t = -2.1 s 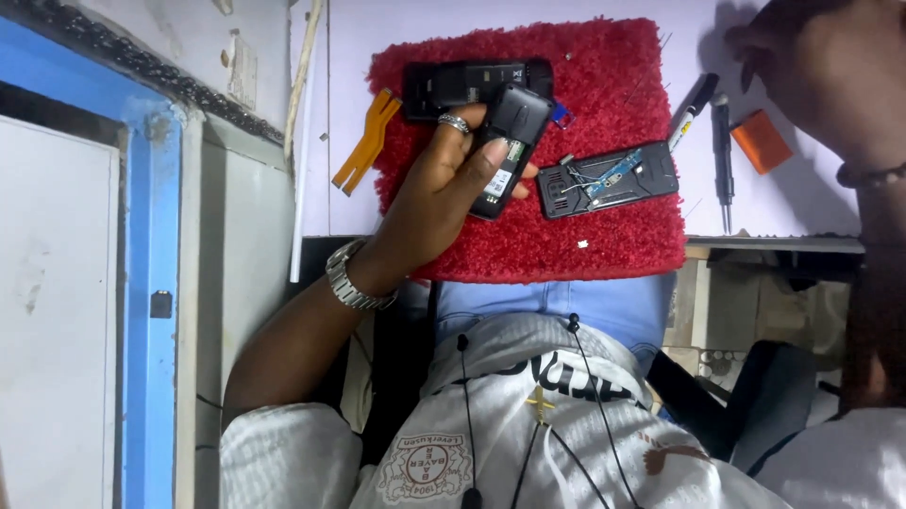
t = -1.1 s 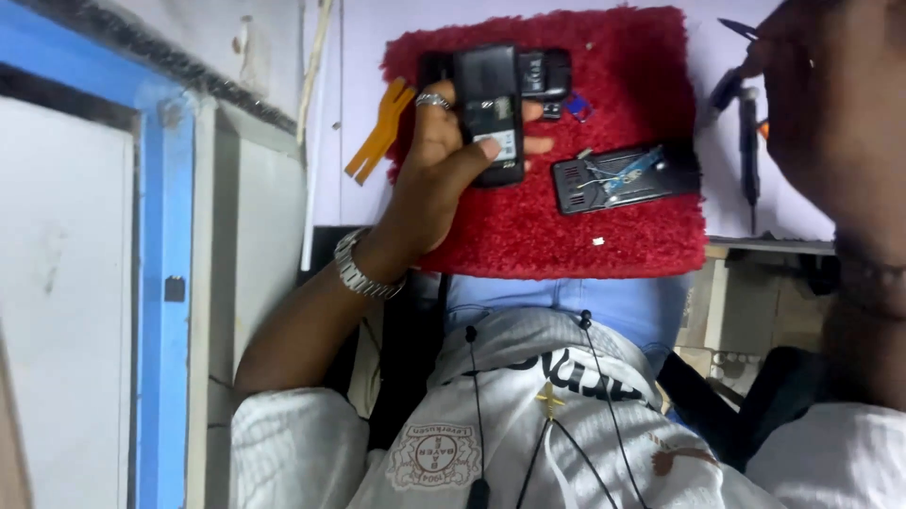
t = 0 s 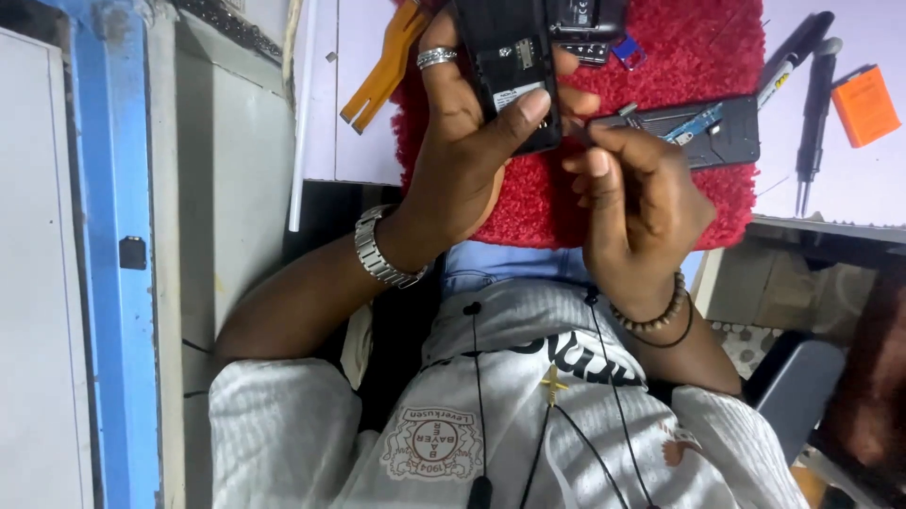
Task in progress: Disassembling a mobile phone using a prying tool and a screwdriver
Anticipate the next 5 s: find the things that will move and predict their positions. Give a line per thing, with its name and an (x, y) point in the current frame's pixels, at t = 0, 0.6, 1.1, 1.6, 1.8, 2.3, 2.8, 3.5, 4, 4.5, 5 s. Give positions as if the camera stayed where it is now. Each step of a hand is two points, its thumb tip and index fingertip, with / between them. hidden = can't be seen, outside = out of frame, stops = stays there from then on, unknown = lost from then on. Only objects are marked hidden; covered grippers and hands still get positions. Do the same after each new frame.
small black phone with white label: (510, 64) (512, 69) (510, 69) (519, 80) (515, 73) (516, 75) (522, 78) (534, 78) (536, 83) (538, 85) (550, 102)
thin metal prying blade: (582, 131) (575, 142) (566, 142) (575, 166) (576, 149) (566, 156) (569, 170) (587, 167) (577, 134) (584, 143) (590, 152)
left hand: (539, 99)/(490, 18) (542, 99)/(500, 22) (539, 106)/(509, 38) (545, 114)/(517, 20) (544, 116)/(520, 26) (536, 113)/(518, 19) (544, 122)/(516, 23) (550, 127)/(536, 31) (552, 133)/(535, 43) (555, 131)/(540, 56) (560, 147)/(548, 75)
right hand: (602, 154)/(607, 141) (597, 159)/(592, 144) (590, 173)/(576, 158) (596, 160)/(586, 155) (598, 169)/(587, 166) (598, 180)/(579, 165) (589, 171)/(577, 164) (617, 175)/(606, 167) (602, 158)/(594, 139) (605, 165)/(589, 149) (612, 145)/(603, 141)

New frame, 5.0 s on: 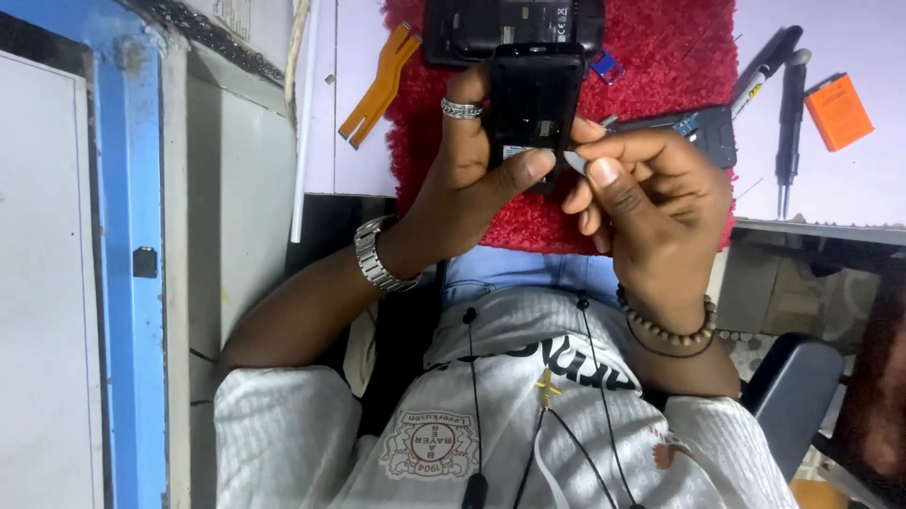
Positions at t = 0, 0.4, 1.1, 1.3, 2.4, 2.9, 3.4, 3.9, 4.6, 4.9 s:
small black phone with white label: (534, 117) (522, 107) (531, 133) (522, 122) (542, 141) (548, 142) (546, 136) (546, 133) (545, 138) (550, 147)
left hand: (544, 159)/(533, 93) (543, 152)/(524, 54) (538, 174)/(556, 54) (538, 160)/(552, 94) (545, 178)/(544, 99) (552, 186)/(554, 106) (550, 180)/(564, 102) (560, 176)/(562, 117) (550, 179)/(550, 112) (551, 186)/(557, 106)
right hand: (597, 156)/(589, 152) (601, 177)/(571, 166) (606, 185)/(569, 175) (599, 181)/(571, 172) (611, 160)/(601, 152) (611, 166)/(604, 166) (600, 176)/(596, 167) (598, 165)/(598, 153) (603, 158)/(599, 158) (604, 169)/(597, 160)

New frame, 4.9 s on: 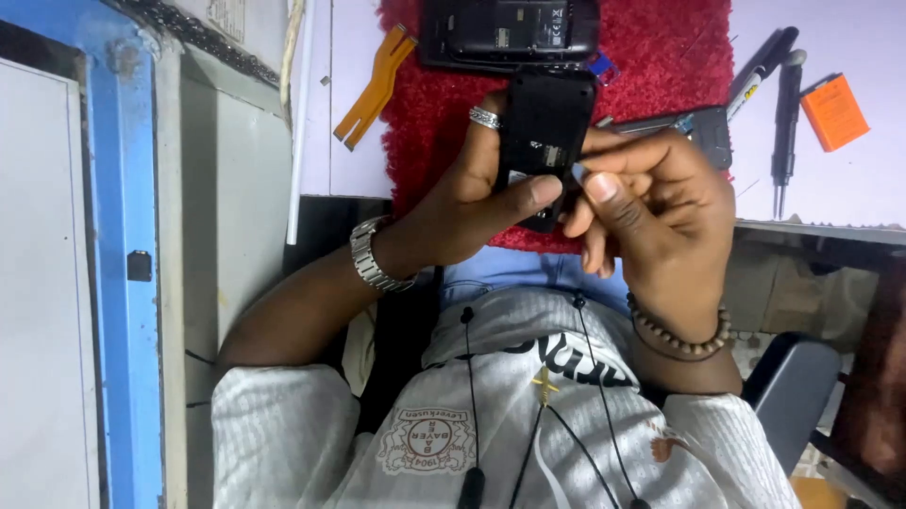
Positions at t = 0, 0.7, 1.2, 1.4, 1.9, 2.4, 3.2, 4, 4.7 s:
small black phone with white label: (545, 148) (541, 141) (534, 142) (540, 147) (545, 147) (547, 164) (572, 161) (575, 161) (579, 174)
thin metal prying blade: (579, 174) (592, 164) (602, 157) (598, 152) (589, 141) (599, 164) (644, 164) (643, 172) (655, 173)
left hand: (546, 188)/(552, 107) (548, 173)/(545, 108) (543, 170)/(540, 106) (547, 177)/(544, 113) (549, 189)/(546, 137) (551, 202)/(557, 137) (564, 200)/(582, 148) (568, 198)/(584, 168) (572, 207)/(586, 183)
right hand: (599, 171)/(592, 161) (585, 178)/(594, 164) (615, 175)/(622, 161) (613, 170)/(615, 157) (599, 161)/(610, 140) (621, 161)/(617, 157) (667, 182)/(671, 169) (637, 189)/(671, 190) (651, 192)/(669, 177)

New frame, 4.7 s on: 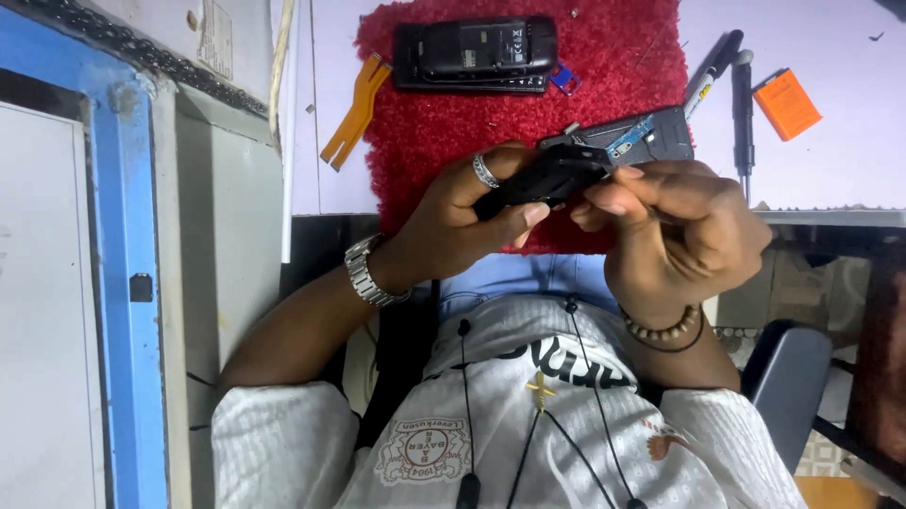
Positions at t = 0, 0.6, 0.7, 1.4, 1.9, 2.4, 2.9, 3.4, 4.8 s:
small black phone with white label: (546, 180) (544, 189) (544, 190) (542, 176) (547, 177) (541, 176) (545, 178) (533, 175) (544, 219)
thin metal prying blade: (612, 174) (614, 180) (623, 180) (611, 174) (665, 216) (579, 171) (579, 168) (572, 150) (511, 181)
left hand: (542, 211)/(554, 188) (538, 221)/(560, 177) (537, 223)/(557, 181) (532, 211)/(553, 184) (532, 206)/(554, 183) (531, 208)/(555, 167) (538, 210)/(559, 161) (536, 203)/(552, 174) (554, 248)/(565, 186)
right hand: (608, 191)/(625, 176) (670, 201)/(650, 185) (678, 177)/(656, 176) (645, 172)/(632, 178) (745, 256)/(742, 233) (577, 209)/(595, 192) (583, 202)/(592, 187) (583, 182)/(592, 169) (591, 192)/(563, 189)

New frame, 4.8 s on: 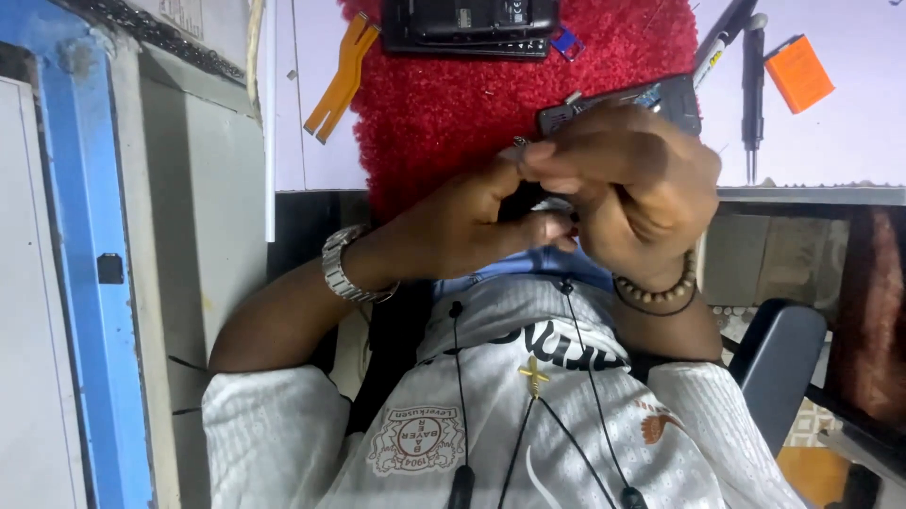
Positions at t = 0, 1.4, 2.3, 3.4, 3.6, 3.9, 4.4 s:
small black phone with white label: (545, 198) (515, 147) (498, 148) stops
thin metal prying blade: (512, 156) (556, 132) (549, 125) (539, 144) (537, 148) stops
left hand: (555, 228)/(567, 162) (525, 183)/(518, 128) (509, 159)/(511, 118) (510, 157)/(503, 118) (509, 162)/(505, 115) (511, 166)/(504, 107) (509, 165)/(506, 101)
right hand: (601, 167)/(568, 164) (576, 160)/(578, 132) (586, 139)/(570, 125) (559, 137)/(546, 135) (556, 138)/(540, 141) stops

